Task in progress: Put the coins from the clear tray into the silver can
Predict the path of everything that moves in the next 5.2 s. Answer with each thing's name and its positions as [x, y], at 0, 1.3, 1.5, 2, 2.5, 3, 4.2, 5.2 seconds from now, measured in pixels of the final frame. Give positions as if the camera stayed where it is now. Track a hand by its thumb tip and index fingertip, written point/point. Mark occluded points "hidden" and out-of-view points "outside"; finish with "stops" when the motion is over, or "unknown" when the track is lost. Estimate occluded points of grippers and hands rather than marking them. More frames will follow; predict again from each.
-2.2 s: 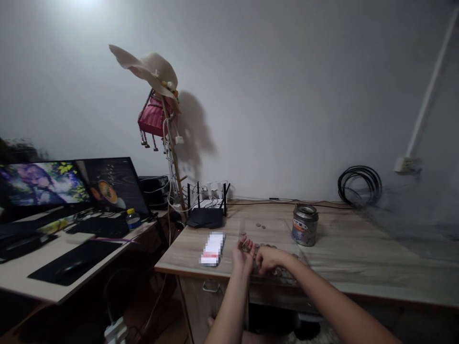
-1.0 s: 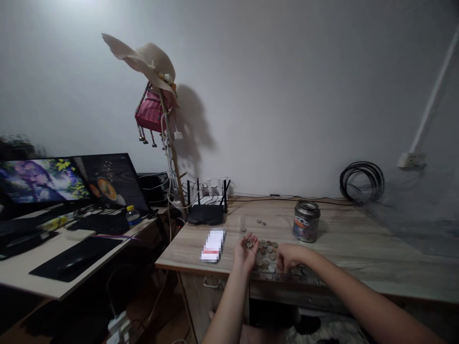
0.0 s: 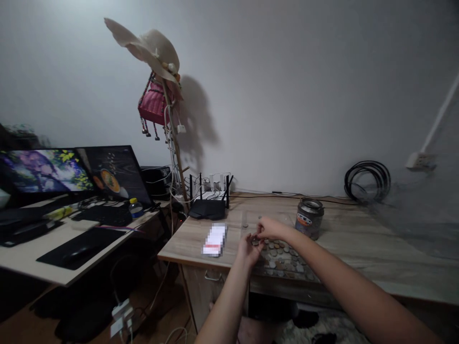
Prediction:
handful of coins: [255, 242] [254, 242] [255, 243] [268, 221] [264, 216] [265, 217] [264, 220] [266, 224]
left hand: [252, 235]/[255, 233] [253, 234]/[255, 231] [256, 236]/[257, 234] [271, 215]/[276, 215] [267, 212]/[270, 213] [270, 215]/[268, 215] [267, 219]/[270, 217] [272, 213]/[276, 223]
right hand: [262, 238]/[260, 234] [289, 271]/[293, 266] [293, 261]/[296, 258] [267, 212]/[273, 222] [294, 197]/[294, 199] [314, 202]/[313, 204] [313, 202]/[312, 202] [268, 223]/[265, 223]

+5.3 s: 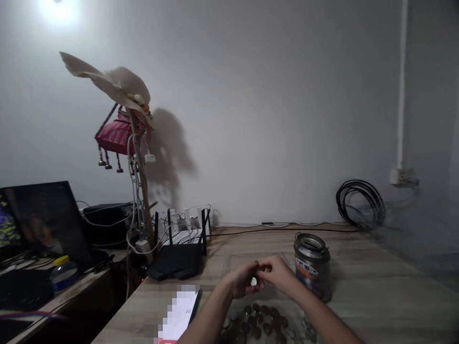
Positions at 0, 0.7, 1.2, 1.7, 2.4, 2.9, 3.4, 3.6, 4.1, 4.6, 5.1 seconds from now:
silver coin: hidden hidden hidden hidden hidden [261, 270] [295, 235] [309, 239] hidden hidden hidden
silver coin: hidden hidden hidden hidden hidden hidden hidden hidden [260, 268] [286, 238] [308, 237]
left hand: [260, 262]/[267, 273] [257, 270]/[260, 265] [261, 270]/[261, 266] [260, 267]/[264, 270] [257, 272]/[260, 266] [260, 270]/[260, 263] [256, 272]/[261, 269] [256, 273]/[260, 267] [259, 271]/[260, 263] [258, 268]/[262, 267] [256, 273]/[261, 266]
right hand: [256, 275]/[253, 278] [307, 237]/[305, 237] [293, 237]/[289, 232] [270, 257]/[265, 258] unknown

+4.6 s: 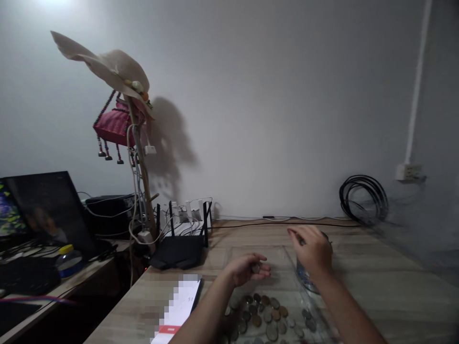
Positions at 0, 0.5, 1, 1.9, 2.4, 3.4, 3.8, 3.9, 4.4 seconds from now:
silver coin: [290, 231] [312, 231] hidden hidden hidden hidden hidden hidden hidden
left hand: [260, 260]/[265, 259] [258, 264]/[264, 258] [262, 260]/[267, 259] [247, 238]/[264, 248] [249, 240]/[266, 251] [252, 255]/[254, 256] [256, 274]/[252, 275] [258, 280]/[254, 282] outside
right hand: [292, 233]/[288, 231] [311, 230]/[309, 227] [264, 262]/[260, 261] [265, 259]/[262, 256] [304, 229]/[303, 229] [253, 267]/[247, 255] [257, 321]/[247, 311] outside/[253, 328] outside

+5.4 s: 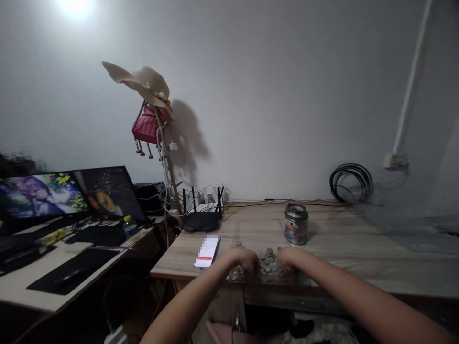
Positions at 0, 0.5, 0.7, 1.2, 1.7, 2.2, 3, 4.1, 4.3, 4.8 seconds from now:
handful of coins: hidden [259, 250] [259, 253] [251, 253] [251, 253] [252, 252] [248, 252] [253, 241] [252, 224] [250, 218]
left hand: [251, 278]/[257, 279] [261, 245]/[263, 245] [256, 243]/[259, 243] [249, 245]/[250, 245] [249, 245]/[249, 244] [251, 245]/[251, 243] [246, 244]/[246, 244] [254, 236]/[252, 232] [255, 219]/[254, 215] [255, 213]/[257, 213]

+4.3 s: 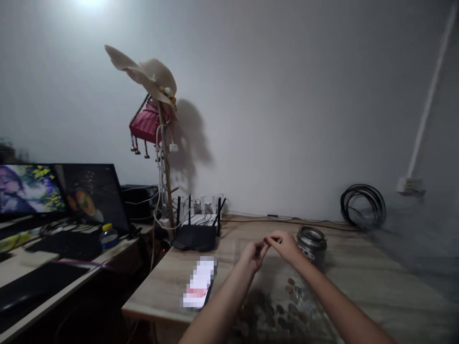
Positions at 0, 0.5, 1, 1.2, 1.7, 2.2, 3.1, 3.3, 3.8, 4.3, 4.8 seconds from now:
handful of coins: [260, 249] [256, 240] [257, 244] [259, 245] [262, 249] stops
silver coin: hidden hidden [263, 237] [265, 241] [271, 242] [311, 230] hidden hidden hidden hidden hidden
left hand: [264, 243]/[263, 238] [263, 235]/[265, 234] [264, 238]/[261, 237] [267, 239]/[264, 240] [271, 242]/[271, 246] [264, 244]/[266, 241] [266, 248]/[270, 243] [266, 247]/[268, 242] [269, 245]/[271, 242] [271, 241]/[275, 247] [266, 247]/[268, 242]
right hand: [268, 238]/[266, 242] [287, 225]/[285, 228] [313, 229]/[312, 230] [301, 226]/[296, 223] [278, 240]/[276, 241] [313, 230]/[311, 233] [293, 229]/[288, 227] [311, 227]/[308, 227] [281, 236]/[278, 236] [283, 234]/[279, 234] [311, 230]/[310, 232]

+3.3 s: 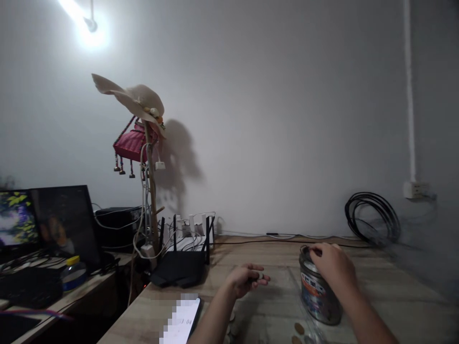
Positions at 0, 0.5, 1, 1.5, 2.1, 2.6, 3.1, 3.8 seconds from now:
handful of coins: [255, 278] [254, 281] [253, 285] [252, 282] [253, 285] [244, 272] [249, 275] [253, 284]
left hand: [260, 278]/[262, 269] [263, 274]/[267, 269] [265, 269]/[271, 276] [259, 278]/[263, 270] [265, 284]/[269, 279] [249, 260]/[254, 259] [248, 257]/[260, 261] [262, 271]/[264, 282]
right hand: [311, 247]/[307, 247] [276, 261]/[273, 261] [278, 259]/[274, 259] [312, 251]/[312, 253] [265, 282]/[260, 282] [308, 248]/[308, 250] [269, 266]/[264, 261] [276, 258]/[274, 260]

